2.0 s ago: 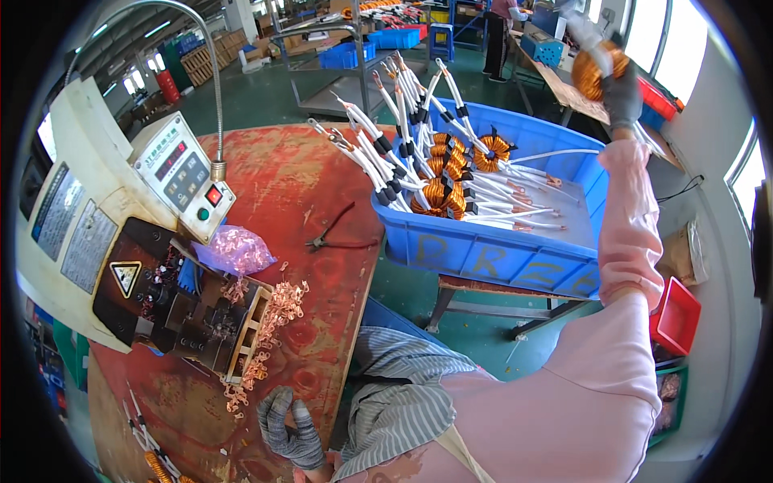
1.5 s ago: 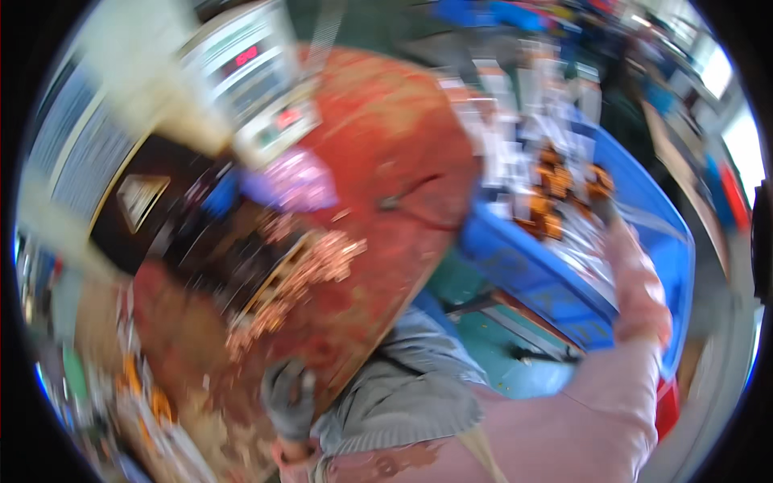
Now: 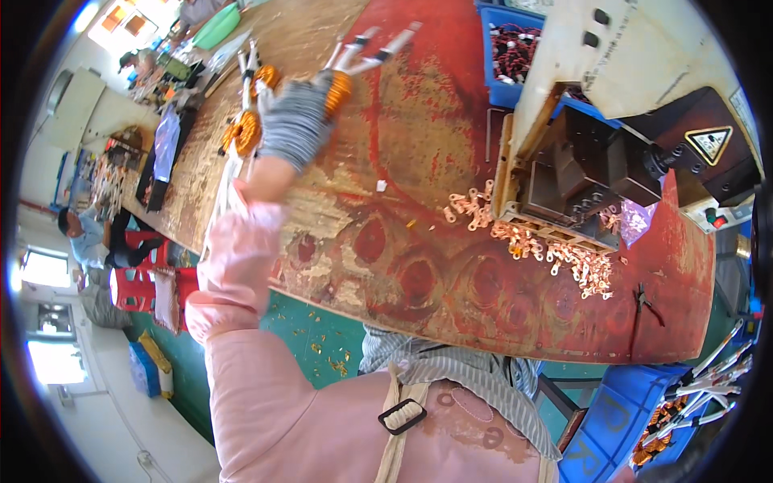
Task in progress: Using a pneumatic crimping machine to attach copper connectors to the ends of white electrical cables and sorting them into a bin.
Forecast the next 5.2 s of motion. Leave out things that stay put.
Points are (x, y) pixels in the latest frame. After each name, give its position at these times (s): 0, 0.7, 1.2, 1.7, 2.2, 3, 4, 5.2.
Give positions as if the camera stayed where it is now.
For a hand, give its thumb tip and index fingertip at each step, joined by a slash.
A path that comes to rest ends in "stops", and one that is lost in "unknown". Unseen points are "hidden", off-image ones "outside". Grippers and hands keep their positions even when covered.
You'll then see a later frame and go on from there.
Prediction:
copper coil with white cables: (326, 94) (384, 173) stops
copper coil with white cables: hidden (306, 133) (346, 113) stops
copper coil with white cables: (244, 132) (244, 132) (246, 132) (267, 129) (264, 121) hidden (366, 187) (405, 178)
left hand: (329, 116)/(325, 74) (315, 128)/(284, 118) (257, 116)/(235, 115) (286, 123)/(275, 99) (283, 110)/(267, 106) unknown
right hand: (687, 440)/(693, 430) (474, 323)/(471, 315) (476, 318)/(474, 311) (475, 322)/(474, 314) (471, 317)/(470, 310) (291, 341)/(259, 274) (479, 285)/(468, 292) (548, 257)/(545, 239)

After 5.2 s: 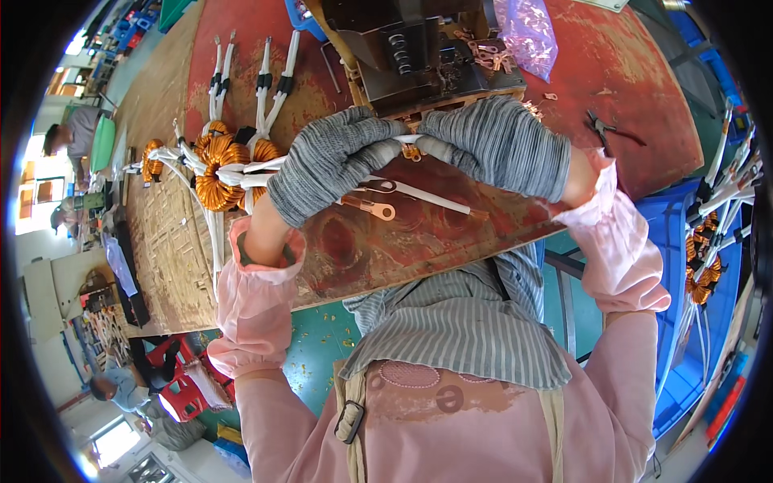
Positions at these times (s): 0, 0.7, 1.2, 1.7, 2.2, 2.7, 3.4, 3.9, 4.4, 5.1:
copper coil with white cables: (221, 173) (228, 165) (232, 161) (234, 163) (231, 162) (233, 155) (248, 134) (250, 134) (241, 145) (246, 154)
copper ring connector: hidden hidden hidden (459, 143) (453, 135) (440, 82) (437, 67) (431, 65) (416, 71) (446, 239)
left hand: (388, 148)/(396, 127) (428, 157)/(448, 130) (444, 162)/(455, 133) (416, 152)/(424, 132) (419, 147)/(432, 125) (345, 121)/(359, 100) (335, 112)/(344, 94) (328, 111)/(335, 94) (330, 110)/(336, 93) (414, 204)/(407, 182)
right hand: (424, 141)/(416, 124) (438, 151)/(438, 136) (475, 142)/(465, 130) (476, 151)/(460, 138) (473, 136)/(458, 128) (458, 79)/(449, 79) (455, 65)/(446, 58) (445, 63)/(442, 54) (467, 164)/(462, 143) (470, 208)/(480, 199)

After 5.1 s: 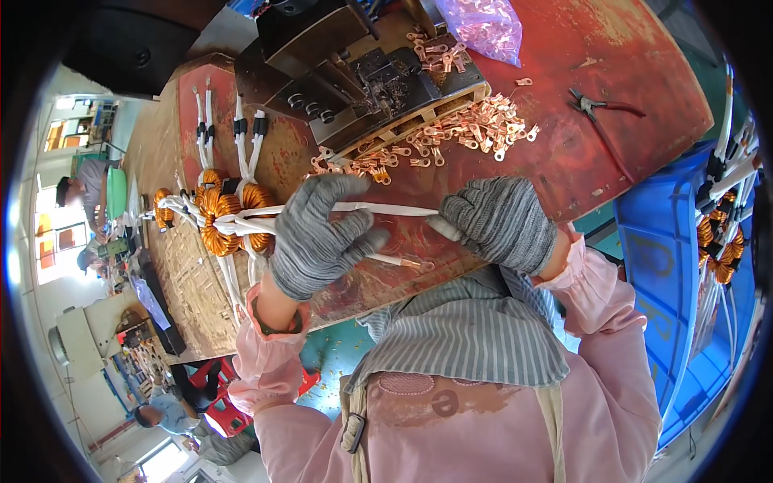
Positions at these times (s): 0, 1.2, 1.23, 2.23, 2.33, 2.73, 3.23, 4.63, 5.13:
copper coil with white cables: (220, 221) (224, 223) (225, 222) (218, 231) (211, 234) (213, 255) (208, 255) (216, 219) (216, 224)
copper ring connector: (417, 264) (419, 254) (419, 254) (436, 183) (439, 181) (390, 147) (386, 228) hidden hidden
copper ring connector: hidden (463, 191) (463, 191) (454, 180) (450, 176) (416, 162) (379, 157) (367, 91) (367, 94)
left hand: (381, 235)/(369, 216) (428, 202)/(442, 183) (428, 200)/(442, 182) (272, 184)/(272, 163) (236, 188)/(231, 168) (227, 221)/(219, 202) (326, 199)/(332, 170) (296, 145)/(297, 143) (296, 145)/(297, 143)
right hand: (442, 227)/(455, 214) (475, 196)/(465, 188) (474, 195)/(465, 188) (463, 179)/(459, 175) (463, 173)/(457, 169) (426, 156)/(420, 151) (394, 146)/(384, 141) (381, 81)/(379, 76) (420, 42)/(418, 38)

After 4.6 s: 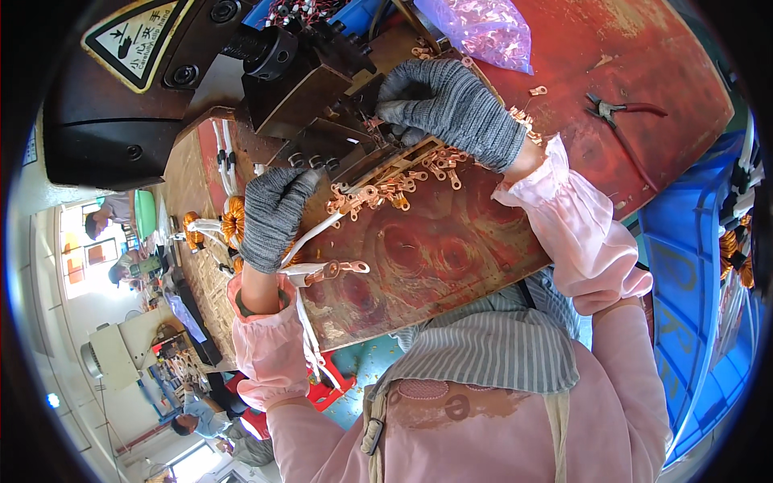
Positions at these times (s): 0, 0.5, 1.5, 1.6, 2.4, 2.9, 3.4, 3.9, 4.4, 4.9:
copper coil with white cables: (279, 234) (279, 234) (279, 234) (279, 234) (279, 234) (279, 234) (285, 230) (231, 260) (157, 352) (253, 283)
copper coil with white cables: (242, 260) (242, 260) (254, 295) (256, 293) (220, 340) hidden (750, 281) hidden hidden hidden
left hand: (311, 179)/(313, 176) (312, 180)/(313, 176) (418, 306)/(419, 279) (425, 308)/(423, 283) (434, 388)/(433, 389) (311, 298)/(308, 272) (306, 233)/(272, 218) (215, 277)/(205, 255) (162, 402)/(137, 367) (252, 298)/(252, 273)
right hand: (386, 112)/(384, 104) (419, 68)/(417, 61) (283, 278)/(281, 249) (256, 274)/(247, 246) (255, 345)/(224, 332) unknown

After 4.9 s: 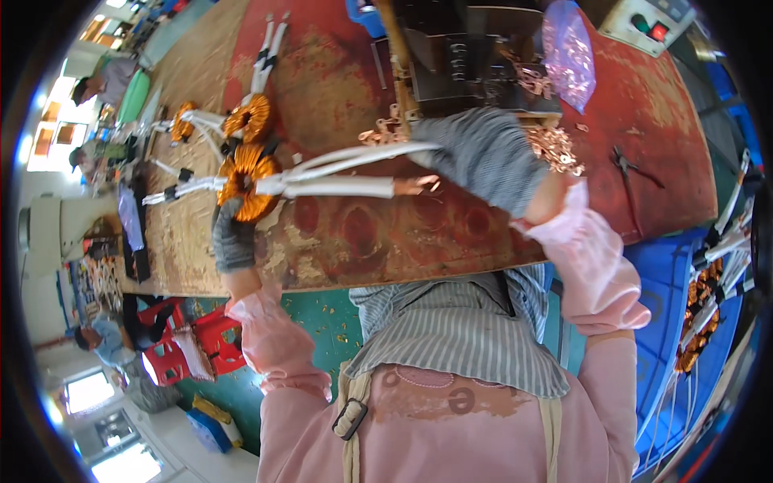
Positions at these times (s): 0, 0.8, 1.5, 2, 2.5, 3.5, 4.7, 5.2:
copper coil with white cables: (248, 181) (288, 176) (286, 177) (285, 182) (280, 187) (309, 153) (320, 146) (307, 151)
copper ring connector: hidden hidden hidden (474, 171) (471, 175) (484, 104) (473, 79) (466, 84)
left hand: (231, 203)/(240, 179) (442, 213)/(448, 194) (458, 184)/(468, 161) (447, 186)/(456, 160) (440, 195)/(461, 162) (402, 128)/(421, 108) (383, 112)/(389, 94) (389, 114)/(398, 96)
right hand: (420, 156)/(424, 140) (477, 209)/(472, 199) (497, 162)/(499, 152) (492, 173)/(478, 158) (487, 175)/(476, 168) (502, 104)/(495, 91) (489, 75)/(487, 68) (500, 149)/(505, 133)

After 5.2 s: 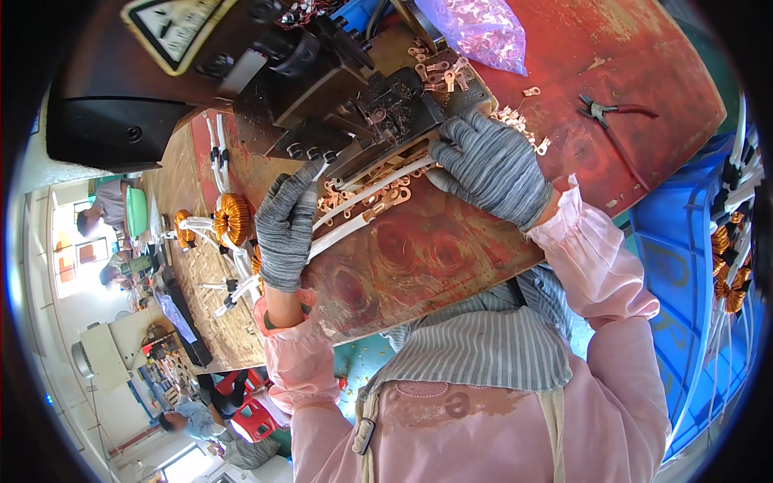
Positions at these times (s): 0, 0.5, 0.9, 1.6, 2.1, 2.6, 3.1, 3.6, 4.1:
copper coil with white cables: (258, 266) (263, 273) (262, 295) (258, 306) (263, 306) (265, 305) (261, 303) (252, 289) (258, 283)
copper ring connector: (376, 117) (397, 215) (412, 361) (425, 320) (426, 299) (428, 302) (421, 317) (416, 265) (408, 257)
copper ring connector: hidden hidden hidden hidden (451, 197) (443, 213) (411, 198) (377, 145) (375, 129)
left hand: (315, 191)/(314, 169) (306, 268)/(299, 259) (284, 301)/(288, 288) (424, 250)/(428, 228) (426, 226)/(420, 197) (423, 229)/(420, 205) (368, 233)/(366, 206) (342, 183)/(337, 165) (327, 178)/(323, 166)
right hand: (440, 167)/(439, 147) (461, 191)/(445, 172) (451, 242)/(443, 223) (432, 172)/(427, 155) (465, 199)/(454, 189) (451, 209)/(436, 200) (429, 193)/(415, 189) (394, 137)/(391, 131) (387, 117)/(378, 110)

